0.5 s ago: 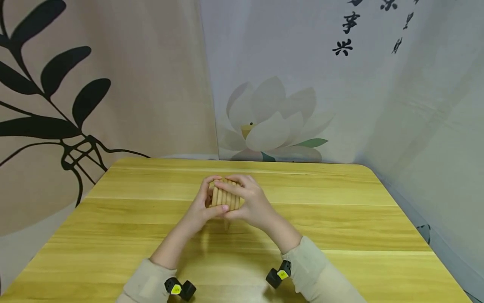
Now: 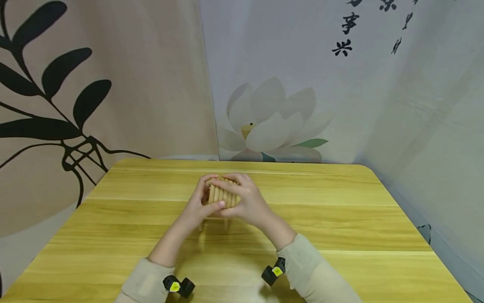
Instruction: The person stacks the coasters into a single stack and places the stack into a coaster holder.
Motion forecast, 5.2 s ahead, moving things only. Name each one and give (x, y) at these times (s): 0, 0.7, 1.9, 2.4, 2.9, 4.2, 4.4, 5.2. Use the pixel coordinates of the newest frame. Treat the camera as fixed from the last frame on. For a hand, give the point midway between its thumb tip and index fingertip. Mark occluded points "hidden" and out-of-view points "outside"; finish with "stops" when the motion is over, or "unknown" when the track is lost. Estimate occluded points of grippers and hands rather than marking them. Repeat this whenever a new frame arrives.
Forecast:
stack of round wooden coasters: (224, 194) (219, 193) (215, 196) (214, 196) (213, 198) stops
right hand: (209, 197) (205, 195) (203, 196) (202, 197) (201, 198) (201, 200) stops

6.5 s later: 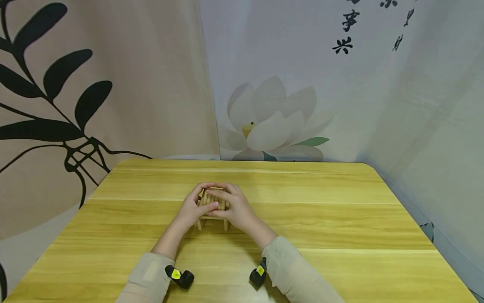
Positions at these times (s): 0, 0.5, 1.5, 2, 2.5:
right hand: (204, 203) (206, 202) (214, 202) (226, 201) unknown

